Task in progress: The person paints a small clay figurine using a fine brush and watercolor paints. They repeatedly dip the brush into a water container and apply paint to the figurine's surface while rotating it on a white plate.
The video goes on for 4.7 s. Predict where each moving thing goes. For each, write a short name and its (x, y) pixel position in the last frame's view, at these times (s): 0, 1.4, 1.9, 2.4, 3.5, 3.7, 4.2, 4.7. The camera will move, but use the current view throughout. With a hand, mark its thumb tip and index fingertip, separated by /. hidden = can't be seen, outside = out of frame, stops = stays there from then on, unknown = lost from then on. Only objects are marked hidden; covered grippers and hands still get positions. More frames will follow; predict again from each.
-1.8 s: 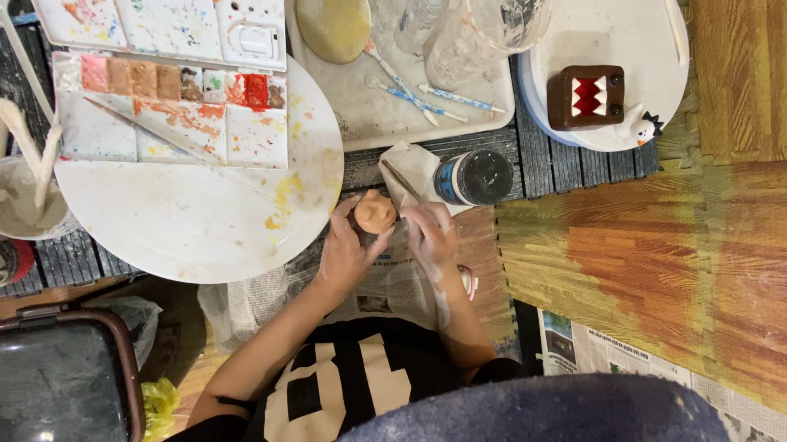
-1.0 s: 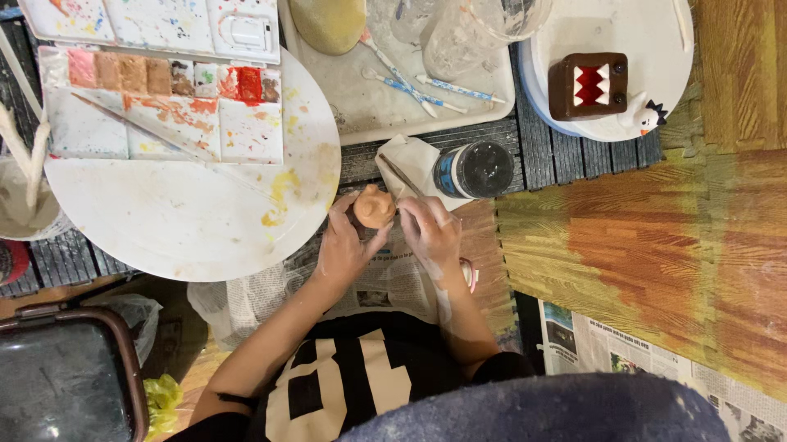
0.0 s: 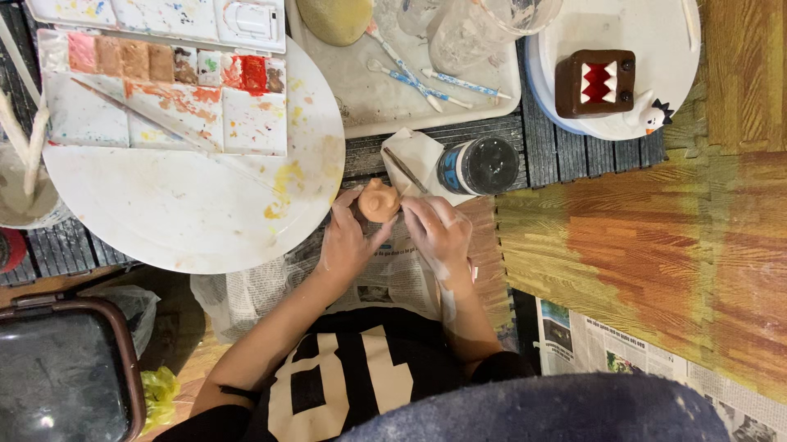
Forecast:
right hand: (404, 203)/(407, 198) (412, 207)/(412, 201) (409, 207)/(411, 202) (408, 208)/(411, 203) (421, 206)/(425, 200) (416, 211)/(419, 205) (411, 213)/(412, 205) (409, 209)/(406, 200)

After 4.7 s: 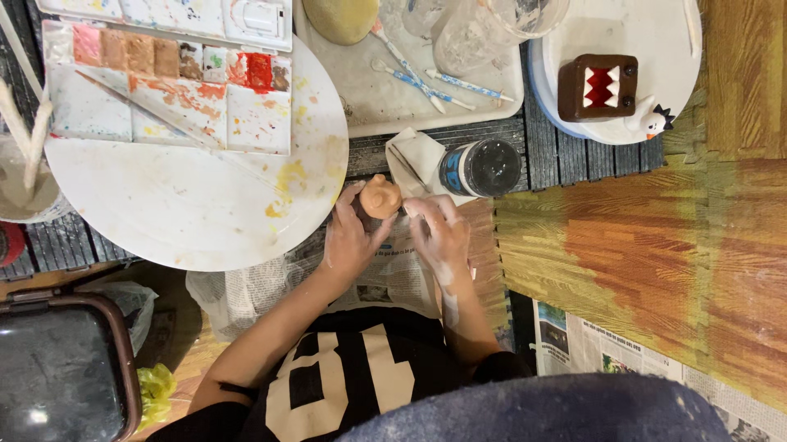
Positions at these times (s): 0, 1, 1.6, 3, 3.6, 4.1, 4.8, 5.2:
small tan clay figurine: (380, 198) (381, 198) (380, 199) (193, 231) (149, 227) (162, 229) (161, 198) (158, 197)
fine paintbrush with silvery handle: (150, 109) (150, 109) (150, 109) (150, 109) (150, 109) (177, 125) (335, 167) (388, 185)
round white paint-stained turntable plate: (197, 151) (197, 151) (197, 151) (197, 151) (197, 151) (201, 166) (208, 168) (208, 168)
left hand: (394, 216)/(356, 185) (393, 214)/(359, 186) (392, 215)/(359, 187) (221, 257)/(158, 214) (185, 250)/(112, 222) (199, 244)/(125, 221) (199, 219)/(131, 184) (205, 221)/(120, 187)
right hand: (411, 208)/(409, 200) (405, 209)/(408, 205) (403, 214)/(407, 208) (346, 217)/(346, 203) (279, 192)/(285, 175) (252, 160)/(237, 144) (335, 184)/(323, 169) (422, 198)/(404, 171)

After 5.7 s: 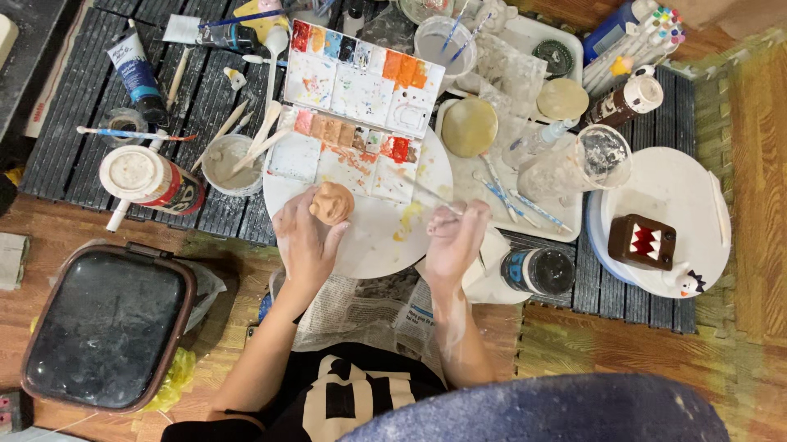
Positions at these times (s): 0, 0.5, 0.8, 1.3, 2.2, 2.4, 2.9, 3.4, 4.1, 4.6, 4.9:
small tan clay figurine: (331, 204) (336, 203) (345, 207) (350, 211) (354, 213) (354, 213) (354, 213) (354, 214) stops
fine paintbrush with silvery handle: (440, 200) (412, 213) (416, 212) (427, 209) (415, 212) (415, 211) (417, 209) (420, 208) (434, 211) (429, 215) (426, 215)
left hand: (347, 226)/(315, 191) (353, 226)/(318, 190) (358, 231)/(331, 190) (359, 236)/(338, 194) (365, 238)/(340, 199) (364, 238)/(339, 199) stops
right hand: (469, 211)/(462, 206) (436, 210)/(426, 209) (436, 206)/(426, 207) (435, 208)/(427, 207) (414, 206)/(408, 208) (414, 205)/(409, 207) (421, 204)/(414, 205) (427, 203)/(420, 203) (429, 208)/(428, 206) (414, 213)/(413, 212) (411, 213)/(410, 213)

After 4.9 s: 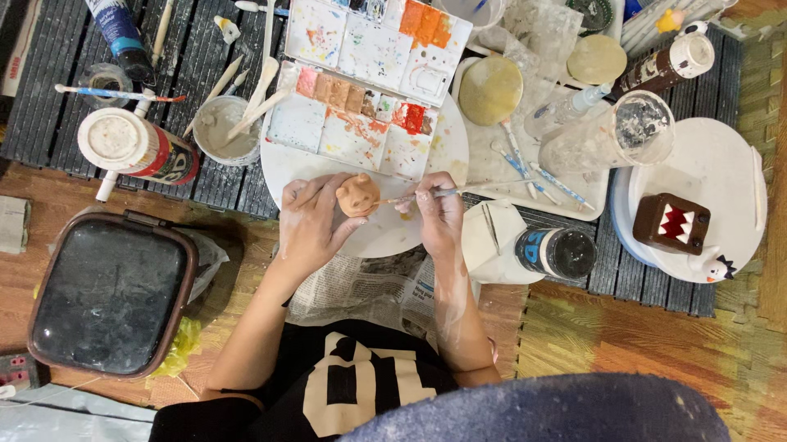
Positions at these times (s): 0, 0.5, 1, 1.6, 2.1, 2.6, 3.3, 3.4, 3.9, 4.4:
small tan clay figurine: (358, 196) (358, 196) (357, 195) (356, 194) (347, 192) (342, 185) (348, 184) stops
left hand: (366, 223)/(346, 174) (365, 222)/(348, 174) (367, 221)/(346, 175) (366, 220)/(346, 174) (361, 215)/(328, 172) (354, 209)/(330, 167) (361, 208)/(330, 166) stops
right hand: (421, 190)/(420, 190) (422, 189)/(421, 189) (425, 188)/(422, 188) (436, 185)/(435, 179) (448, 181)/(440, 173) (439, 182)/(437, 176) (436, 183)/(435, 181) (438, 185)/(437, 184) (431, 188)/(430, 190) (443, 183)/(438, 181)

